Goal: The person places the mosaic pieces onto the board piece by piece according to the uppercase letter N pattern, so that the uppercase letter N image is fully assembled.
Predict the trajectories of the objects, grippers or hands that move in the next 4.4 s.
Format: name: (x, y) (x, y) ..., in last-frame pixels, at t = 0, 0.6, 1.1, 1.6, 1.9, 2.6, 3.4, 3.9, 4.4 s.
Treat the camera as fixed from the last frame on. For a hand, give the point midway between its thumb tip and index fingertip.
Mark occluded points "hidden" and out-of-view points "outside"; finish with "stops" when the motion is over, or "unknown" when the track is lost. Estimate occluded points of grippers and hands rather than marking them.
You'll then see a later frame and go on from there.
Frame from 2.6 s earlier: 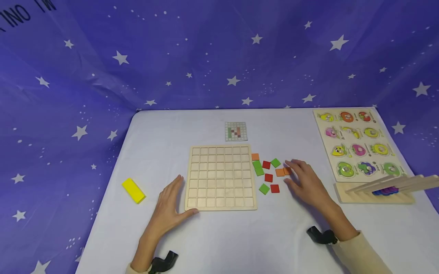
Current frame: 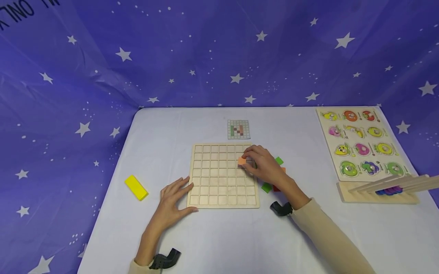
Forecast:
orange square tile: (241, 161) (234, 162) (234, 162) stops
right hand: (242, 162) (234, 163) (234, 164) (233, 164) (232, 165) (230, 165) (248, 159) (259, 155) (259, 155)

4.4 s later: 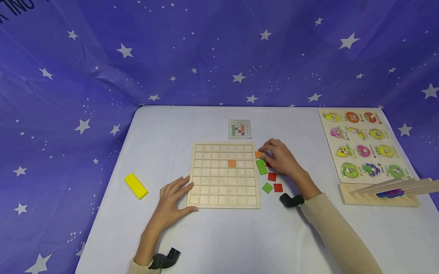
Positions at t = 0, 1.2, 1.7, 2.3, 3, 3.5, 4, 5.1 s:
orange square tile: (259, 155) (253, 156) (234, 170) stops
right hand: (260, 155) (254, 158) (235, 172) (232, 174) (232, 175) (244, 170) (273, 171) (281, 174)

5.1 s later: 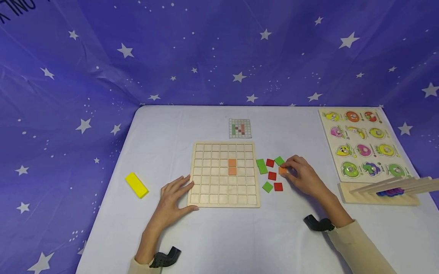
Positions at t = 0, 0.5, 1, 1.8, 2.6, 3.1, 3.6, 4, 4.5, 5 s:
orange square tile: (283, 170) (277, 171) (249, 172) (233, 178) stops
right hand: (281, 173) (276, 173) (249, 175) (231, 180) (230, 182) (230, 182) (252, 168) (269, 163) stops

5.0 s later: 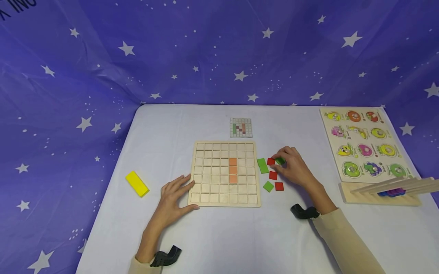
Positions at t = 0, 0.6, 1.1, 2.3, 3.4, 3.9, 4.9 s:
red square tile: (271, 161) (271, 162) (266, 162) (235, 180) (233, 188) stops
right hand: (272, 164) (272, 164) (266, 165) (236, 183) (233, 191) (233, 191) (263, 179)

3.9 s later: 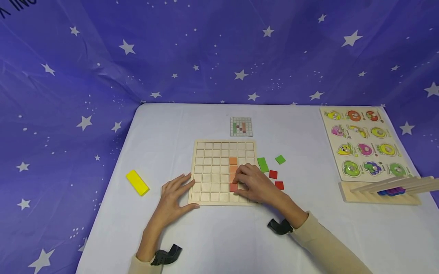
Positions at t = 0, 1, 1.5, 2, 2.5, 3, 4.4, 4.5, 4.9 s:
red square tile: (273, 174) (273, 174) (273, 174) (273, 173) (271, 172) (254, 170) (225, 177) stops
right hand: (233, 190) (264, 178) (272, 177) (273, 177) (270, 176) (253, 173) (223, 179) stops

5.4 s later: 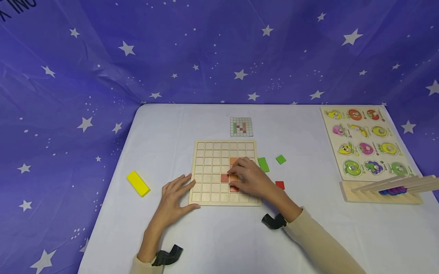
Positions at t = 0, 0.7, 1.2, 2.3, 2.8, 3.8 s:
red square tile: (281, 185) (281, 185) (279, 185) (278, 180) (259, 175) (224, 170)
right hand: (228, 180) (266, 182) (278, 188) (278, 184) (258, 178) (221, 172)

